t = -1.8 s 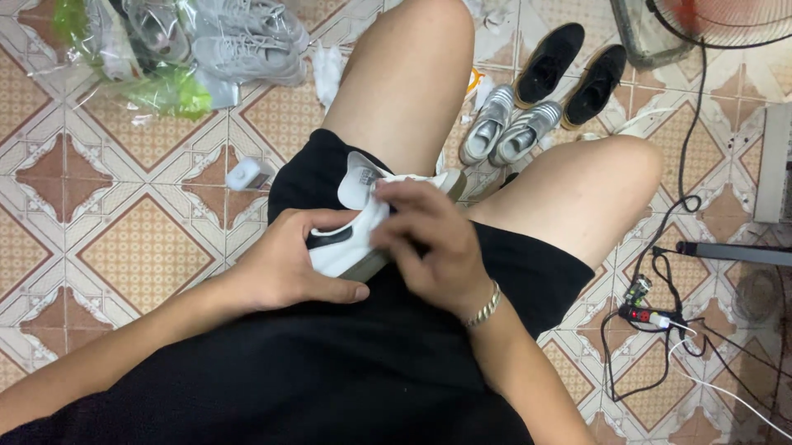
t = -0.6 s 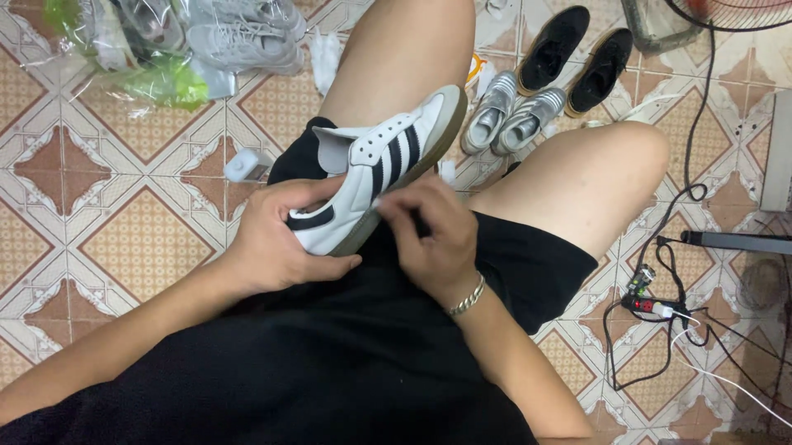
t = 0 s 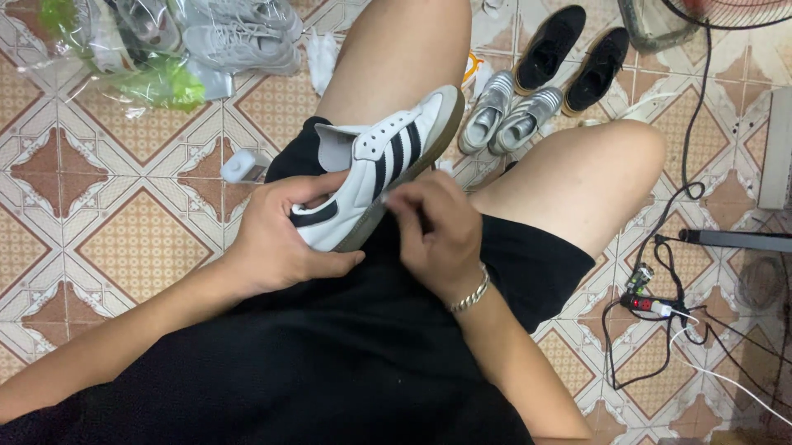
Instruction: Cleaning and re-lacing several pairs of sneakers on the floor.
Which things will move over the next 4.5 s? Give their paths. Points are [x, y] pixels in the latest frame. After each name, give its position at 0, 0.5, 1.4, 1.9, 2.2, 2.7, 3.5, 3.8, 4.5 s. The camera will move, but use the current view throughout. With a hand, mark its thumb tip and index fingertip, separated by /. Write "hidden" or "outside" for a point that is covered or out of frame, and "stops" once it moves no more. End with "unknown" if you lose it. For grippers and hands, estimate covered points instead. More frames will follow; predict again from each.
white sneaker with black stripes: [375, 168] [376, 167] [373, 177] [379, 179] [382, 190] [378, 190] [383, 188] [399, 174] [392, 165]
small white cotton wad: [384, 198] [391, 192] [415, 174] [455, 159] [415, 157] [365, 193] [384, 202] [469, 152] [471, 133]
left hand: [355, 258]/[354, 175] [358, 258]/[359, 174] [348, 267]/[346, 186] [361, 236]/[358, 206] [377, 240]/[406, 194] [378, 241]/[407, 185] [374, 247]/[399, 188] [369, 249]/[393, 195] [375, 244]/[401, 192]
right hand: [391, 199]/[393, 197] [389, 198]/[394, 198] [425, 177]/[427, 177] [461, 162]/[462, 154] [419, 162]/[428, 159] [383, 183]/[390, 183] [399, 187]/[411, 184] [471, 153]/[474, 148] [474, 140]/[478, 140]

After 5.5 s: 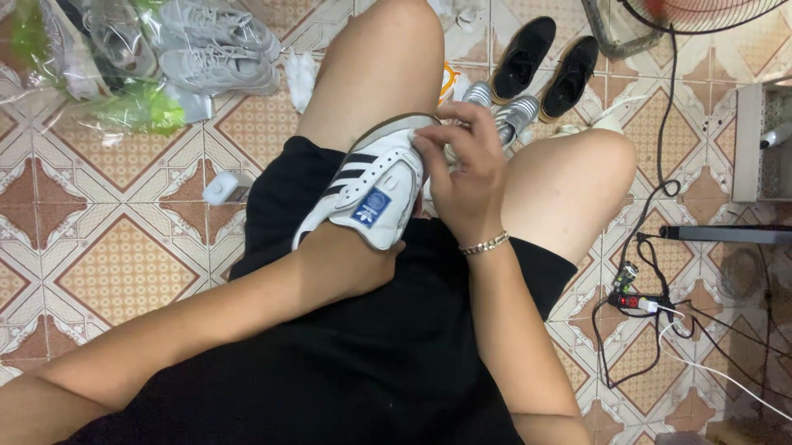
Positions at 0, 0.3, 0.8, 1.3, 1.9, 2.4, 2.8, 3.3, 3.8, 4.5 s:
white sneaker with black stripes: [371, 185] [368, 189] [369, 192] [370, 197] [369, 205] [378, 197] [383, 199] [391, 193] [399, 183] [395, 191]
small white cotton wad: [412, 135] [403, 138] [402, 142] [390, 151] [370, 157] [451, 138] [447, 155] [479, 140] [479, 152] [448, 144]
left hand: [405, 240]/[410, 199] [401, 237]/[408, 215] [394, 247]/[402, 233] [391, 255]/[394, 234] [392, 260]/[394, 247] [400, 260]/[400, 236] [419, 252]/[409, 236] [443, 238]/[452, 233] [386, 184]/[416, 171] [384, 191]/[414, 186]
right hand: [420, 140]/[426, 133] [404, 141]/[407, 135] [405, 145]/[409, 139] [394, 156]/[396, 145] [381, 161]/[385, 151] [453, 138]/[456, 134] [450, 164]/[456, 152] [479, 154]/[484, 139] [476, 160]/[482, 147] [446, 143]/[454, 142]

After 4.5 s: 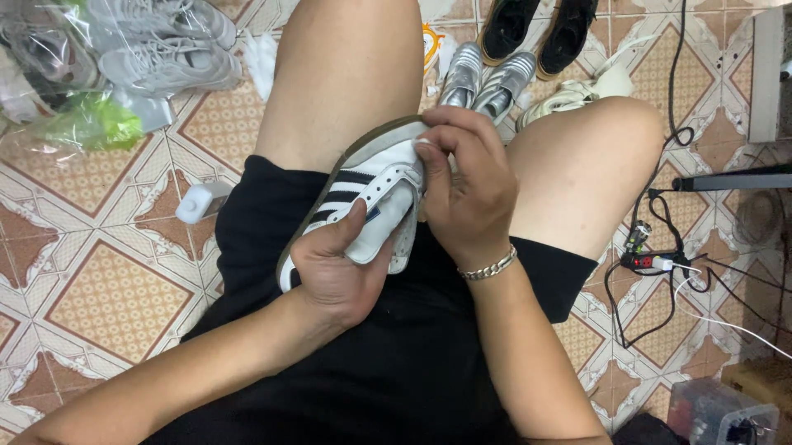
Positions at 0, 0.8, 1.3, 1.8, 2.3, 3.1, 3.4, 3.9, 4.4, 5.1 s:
white sneaker with black stripes: [366, 198] [370, 201] [371, 198] [362, 202] [356, 204] [358, 204] [359, 216] [351, 242] [362, 227] [374, 33]
small white cotton wad: [421, 143] [463, 132] [445, 142] [423, 147] [404, 157] [418, 158] [436, 172] [411, 204] [499, 166] [432, 182]
left hand: [352, 202]/[389, 188] [345, 199]/[389, 187] [344, 199]/[387, 183] [361, 203]/[395, 194] [386, 224]/[405, 204] [400, 244]/[410, 243] [408, 250]/[418, 253] [401, 254]/[401, 225] [433, 245]/[432, 219] [403, 11]/[382, 7]
right hand: [417, 142]/[427, 139] [468, 134]/[469, 132] [450, 145]/[456, 138] [423, 148]/[424, 144] [412, 159]/[414, 151] [421, 160]/[424, 154] [443, 172]/[446, 166] [414, 210]/[418, 206] [505, 169]/[505, 168] [460, 197]/[470, 171]

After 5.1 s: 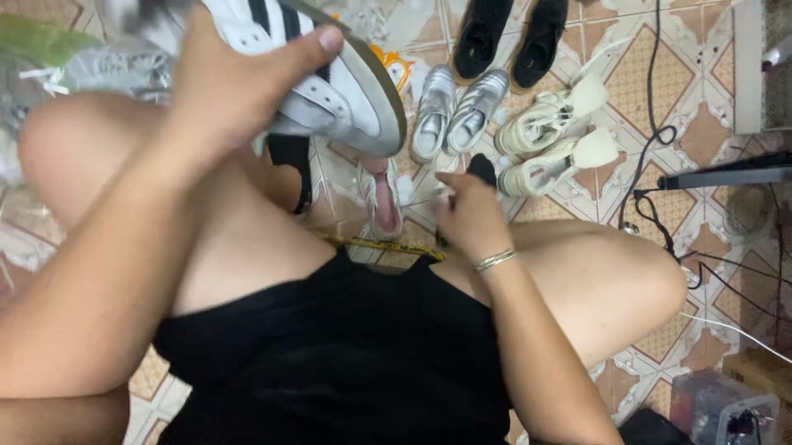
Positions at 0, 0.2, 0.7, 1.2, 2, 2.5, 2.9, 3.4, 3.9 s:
white sneaker with black stripes: [297, 68] [373, 121] [416, 133] [408, 155] [359, 121] [397, 134] [407, 141] [343, 142] [311, 114]
white shoelace: hidden hidden outside outside [362, 42] [459, 30] [523, 23] [566, 14] [436, 68]
left hand: [330, 42]/[314, 38] [382, 97]/[377, 109] [437, 154]/[435, 177] [387, 175]/[386, 99] [354, 149]/[316, 99] [390, 157]/[354, 104] [393, 155]/[369, 94] [356, 155]/[326, 101] [411, 142]/[394, 66]
right hand: [432, 204]/[438, 178] [383, 215]/[400, 166] [437, 167]/[422, 169] [431, 177]/[416, 170] [382, 62]/[383, 51] [500, 27]/outside outside outside [488, 45]/[463, 14]

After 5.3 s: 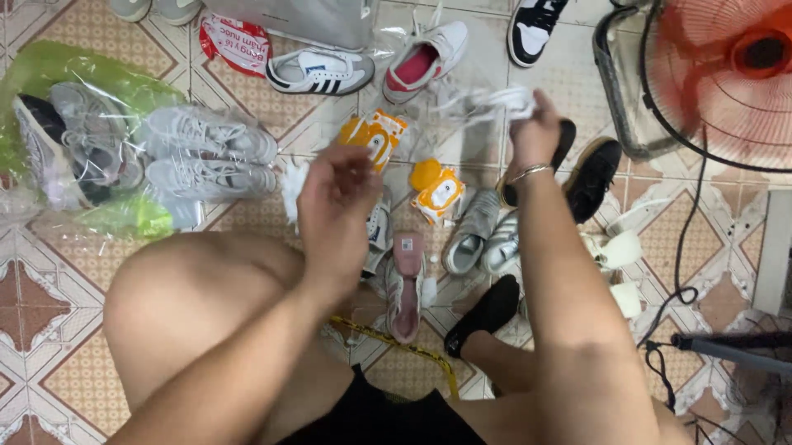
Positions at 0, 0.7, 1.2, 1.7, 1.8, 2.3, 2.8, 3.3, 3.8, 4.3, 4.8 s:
white sneaker with black stripes: [375, 235] [375, 235] [375, 235] [375, 235] [375, 235] [390, 205] [388, 218] [376, 216] [432, 314] [330, 403] outside
white shoelace: [489, 105] [417, 125] [413, 98] [666, 337] [732, 399] [670, 329] [641, 335] [617, 317] [578, 379] [433, 379] [353, 365]
left hand: [376, 180]/[367, 156] [397, 238]/[394, 212] [432, 231]/[430, 209] [421, 247]/[425, 225] [424, 251]/[421, 228] [377, 248]/[388, 224] [356, 280]/[376, 247] [362, 248]/[371, 228] [384, 437]/[387, 425] outside [316, 412]/[301, 400]
right hand: [520, 121]/[535, 91] [350, 132]/[349, 125] [423, 119]/[422, 117] unknown

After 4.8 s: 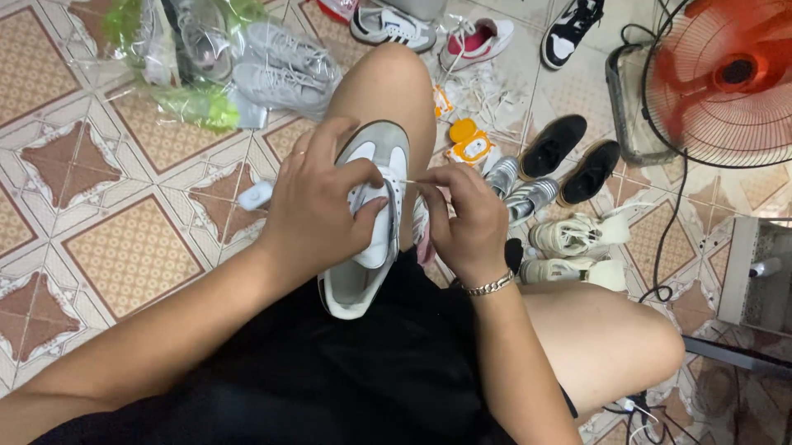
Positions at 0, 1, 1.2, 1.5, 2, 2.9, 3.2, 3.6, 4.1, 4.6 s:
white sneaker with black stripes: [369, 220] [376, 207] [377, 208] [375, 210] [384, 200] [378, 213] [389, 173] [392, 182] [407, 229] [407, 223]
small white cotton wad: [430, 254] [430, 254] [430, 254] [430, 254] [430, 254] [430, 254] [443, 240] [467, 215] [518, 161] [443, 184]
white shoelace: [408, 182] [403, 168] [399, 174] [393, 181] [390, 176] [409, 176] [418, 172] [423, 174] [435, 201] [434, 191]
left hand: [380, 201]/[375, 180] [393, 186]/[395, 179] [394, 187]/[394, 179] [390, 190]/[381, 186] [380, 215]/[377, 208] [366, 200]/[380, 138] [367, 196]/[373, 118] [372, 197]/[392, 127] [414, 204]/[453, 149] [431, 199]/[460, 144]
right hand: [425, 183]/[430, 177] [409, 172]/[412, 166] [407, 182]/[408, 174] [390, 209]/[400, 175] [397, 210]/[394, 187] [451, 210]/[455, 207] [425, 219]/[426, 213] [435, 212]/[437, 212] [517, 170]/[522, 159] [449, 191]/[456, 184]

